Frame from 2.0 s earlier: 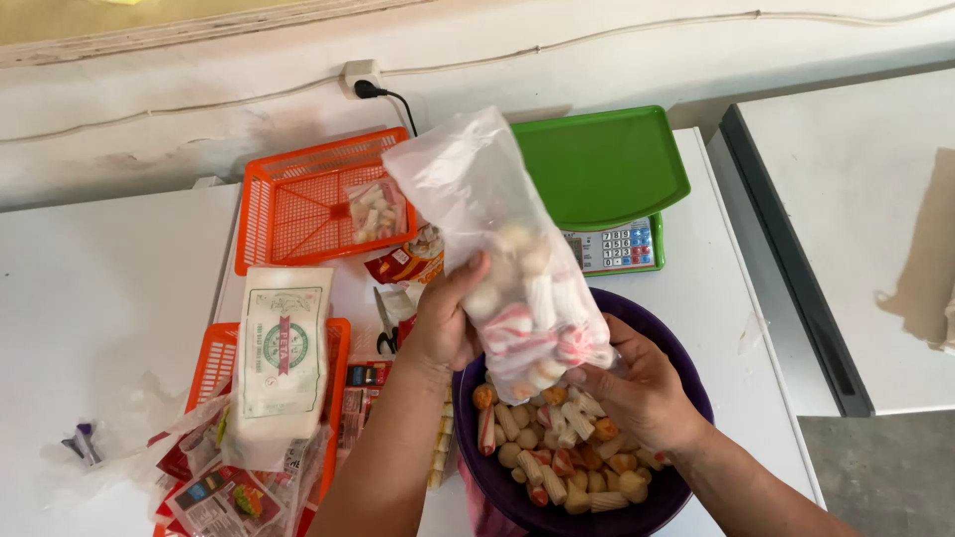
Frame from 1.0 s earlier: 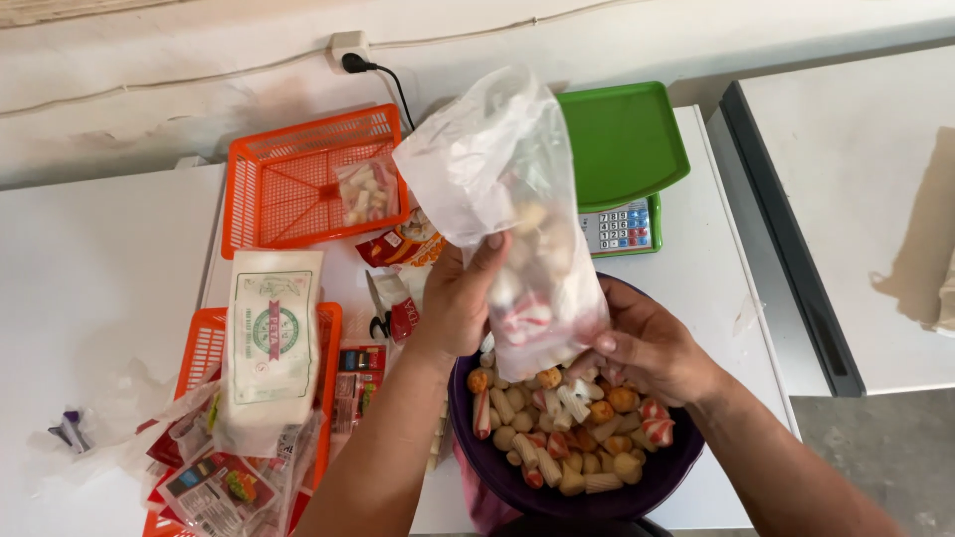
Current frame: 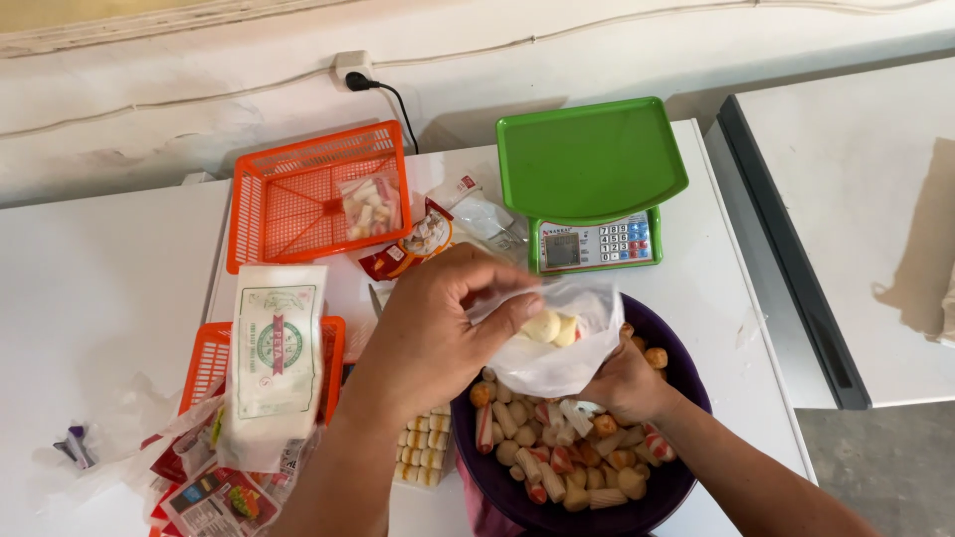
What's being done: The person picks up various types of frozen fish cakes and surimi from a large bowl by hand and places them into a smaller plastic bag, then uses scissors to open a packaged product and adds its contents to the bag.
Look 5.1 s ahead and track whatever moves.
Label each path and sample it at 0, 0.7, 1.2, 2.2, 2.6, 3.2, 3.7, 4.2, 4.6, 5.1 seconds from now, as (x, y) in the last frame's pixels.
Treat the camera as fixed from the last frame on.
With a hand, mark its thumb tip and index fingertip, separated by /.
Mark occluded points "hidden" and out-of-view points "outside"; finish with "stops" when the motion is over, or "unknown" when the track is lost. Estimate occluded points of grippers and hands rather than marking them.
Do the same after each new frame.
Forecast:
clear plastic bag of fish cakes: (552, 336) (542, 376) (523, 358) (542, 360) (545, 356) (562, 363) (557, 361) stops
orange-striped white fish ball: hidden hidden hidden hidden hidden (576, 353) (550, 367) stops
left hand: (535, 311)/(530, 299) (520, 335)/(512, 341) (491, 302)/(495, 308) (511, 319)/(504, 334) (513, 316)/(511, 326) (536, 326)/(524, 341) (533, 325)/(522, 345) (524, 316)/(516, 331) (526, 325)/(515, 340) (525, 324)/(514, 337)
right hand: (561, 401)/(548, 349) (571, 432)/(586, 386) (644, 373)/(633, 358) (659, 405)/(644, 388) (651, 406)/(652, 380) (586, 382)/(579, 330) (580, 384)/(575, 327) (637, 464)/(624, 452) (627, 486)/(627, 475) (628, 472)/(616, 459)

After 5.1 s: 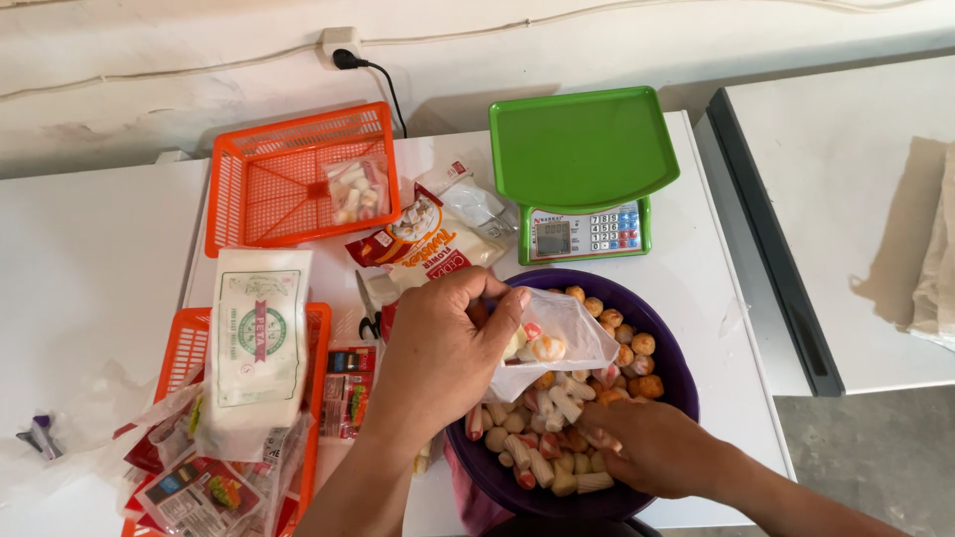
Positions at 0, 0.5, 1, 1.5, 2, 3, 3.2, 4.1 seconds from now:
clear plastic bag of fish cakes: (549, 339) (549, 342) (545, 342) (531, 338) (539, 337) (533, 334) (533, 336) (512, 328)
orange-striped white fish ball: hidden (616, 357) (562, 342) hidden hidden hidden hidden hidden
left hand: (518, 306)/(506, 318) (527, 306)/(518, 330) (527, 308)/(515, 323) (501, 297)/(498, 311) (511, 298)/(503, 309) (502, 298)/(495, 310) (500, 299)/(495, 310) (481, 288)/(473, 309)
right hand: (612, 453)/(601, 441) (616, 394)/(616, 346) (565, 369)/(568, 330) (644, 356)/(638, 340) (582, 464)/(563, 449) (587, 469)/(564, 453) (581, 461)/(568, 446) (566, 410)/(546, 392)

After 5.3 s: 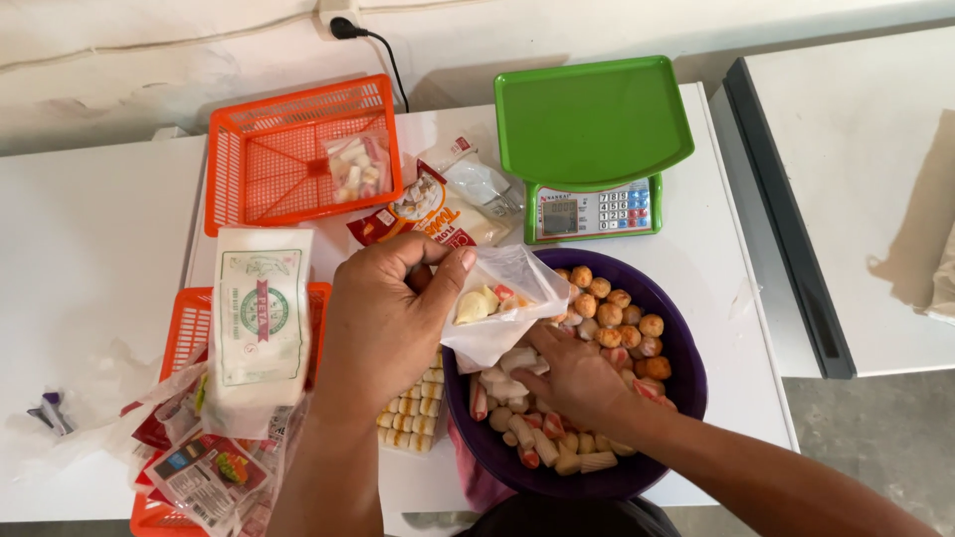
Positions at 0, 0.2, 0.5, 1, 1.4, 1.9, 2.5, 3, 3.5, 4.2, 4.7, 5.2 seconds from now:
left hand: (465, 262)/(458, 285) (467, 263)/(459, 286) (475, 264)/(464, 289) (480, 264)/(469, 292) (482, 265)/(473, 293) (482, 268)/(468, 292) (490, 272)/(481, 295) (479, 264)/(468, 292) (465, 261)/(457, 283) stops
right hand: (522, 378)/(521, 338) (534, 383)/(555, 369) (566, 420)/(562, 406) (584, 405)/(573, 400) (631, 452)/(615, 444) (634, 418)/(611, 399) (564, 433)/(559, 426) (573, 433)/(561, 421) (565, 429)/(559, 419) (569, 431)/(559, 415) (569, 428)/(556, 409) (568, 434)/(562, 418)

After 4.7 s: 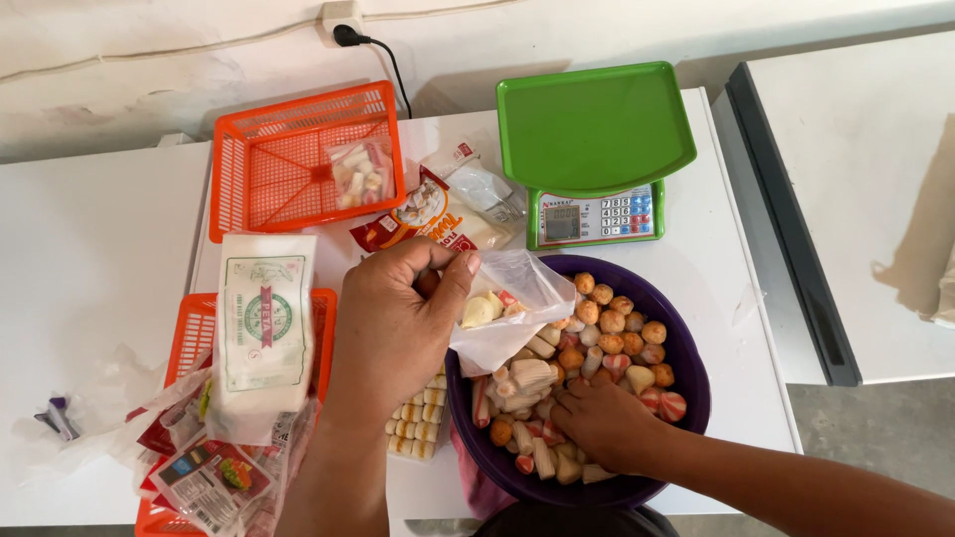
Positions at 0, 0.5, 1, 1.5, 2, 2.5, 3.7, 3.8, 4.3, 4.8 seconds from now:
clear plastic bag of fish cakes: (507, 307) (512, 308) (513, 308) (515, 309) (565, 318) (570, 321) (532, 315) (532, 315) (506, 307) (512, 307)
left hand: (471, 267)/(463, 288) (475, 266)/(467, 291) (476, 267)/(465, 291) (480, 263)/(469, 290) (547, 292)/(537, 311) (549, 298)/(542, 311) (510, 273)/(503, 297) (503, 270)/(499, 293) (459, 263)/(456, 288) (471, 263)/(463, 288)
right hand: (575, 431)/(561, 411) (574, 437)/(567, 421) (584, 431)/(544, 408) (570, 430)/(552, 407) (572, 432)/(578, 429) (599, 448)/(581, 426) (549, 332)/(556, 290) (541, 341)/(564, 305) (639, 349)/(651, 333) (602, 450)/(590, 441)

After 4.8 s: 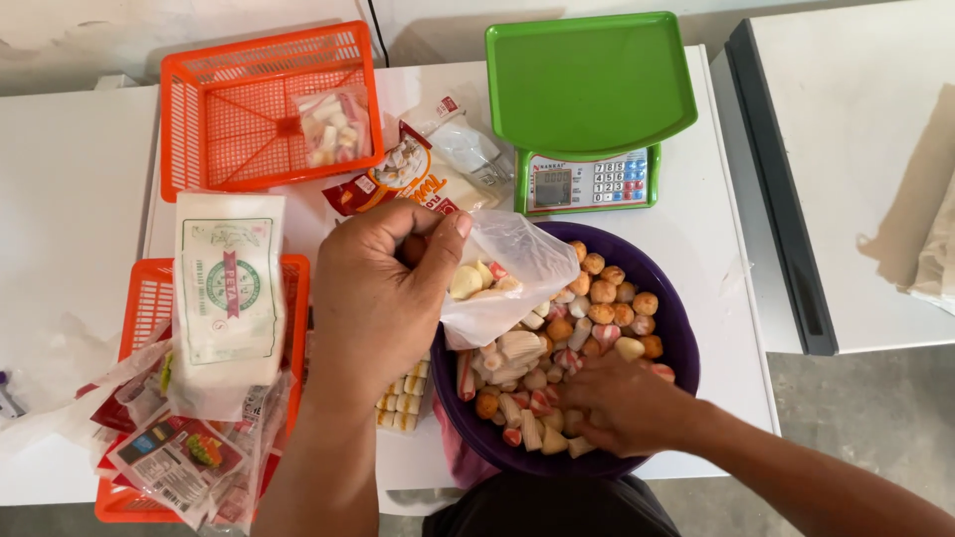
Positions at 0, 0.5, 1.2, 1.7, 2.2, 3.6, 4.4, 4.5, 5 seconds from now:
clear plastic bag of fish cakes: (504, 276) (509, 278) (511, 281) (515, 285) (517, 286) (522, 286) (526, 285) stops
left hand: (460, 227)/(450, 255) (470, 233)/(464, 256) (469, 237)/(462, 264) (475, 244)/(467, 273) (475, 250)/(470, 278) (485, 248)/(478, 275) stops
right hand: (585, 420)/(573, 412) (593, 449)/(574, 427) (590, 463)/(584, 449) (602, 425)/(588, 419) (607, 304)/(587, 283) (594, 439)/(574, 414) (568, 356)/(568, 330) (557, 312)/(556, 269) (600, 428)/(592, 406)

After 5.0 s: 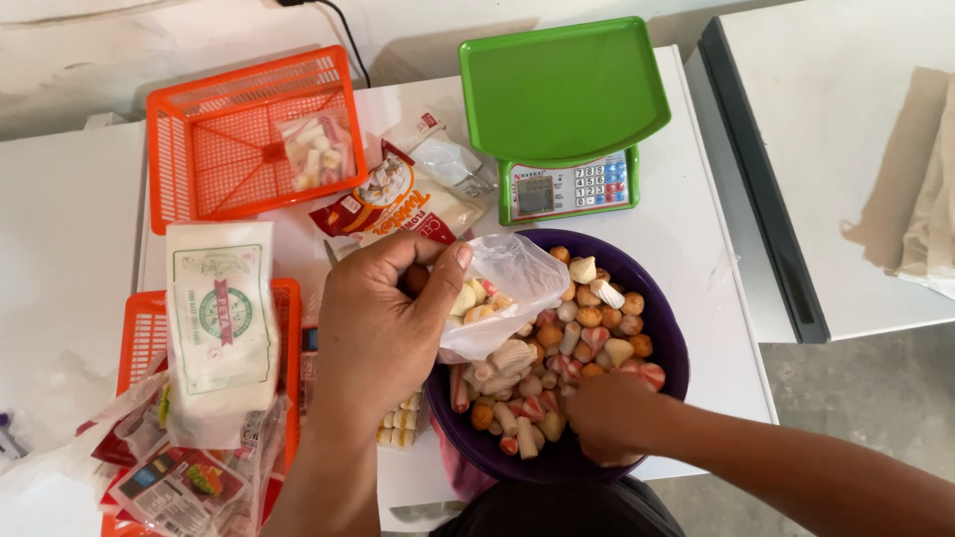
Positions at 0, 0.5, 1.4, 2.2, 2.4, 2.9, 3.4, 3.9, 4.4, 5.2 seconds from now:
clear plastic bag of fish cakes: (503, 294) (509, 300) (502, 299) (508, 307) (502, 306) (502, 299) (501, 303) (483, 300) stops
orange-striped white fish ball: hidden hidden hidden (531, 272) (517, 298) hidden hidden hidden hidden hidden
left hand: (462, 258)/(457, 285) (477, 267)/(468, 296) (466, 265)/(461, 292) (484, 267)/(478, 295) (474, 262)/(468, 291) (465, 257)/(457, 284) (466, 260)/(458, 289) (439, 255)/(437, 281) (427, 253)/(427, 272) (434, 256)/(430, 281)
right hand: (593, 433)/(585, 410) (567, 445)/(573, 428) (581, 471)/(580, 445) (548, 315)/(536, 255) (540, 321)/(525, 255) (579, 447)/(596, 431) (534, 452)/(544, 407) (561, 441)/(558, 403) (618, 359)/(600, 320) (558, 432)/(554, 434)

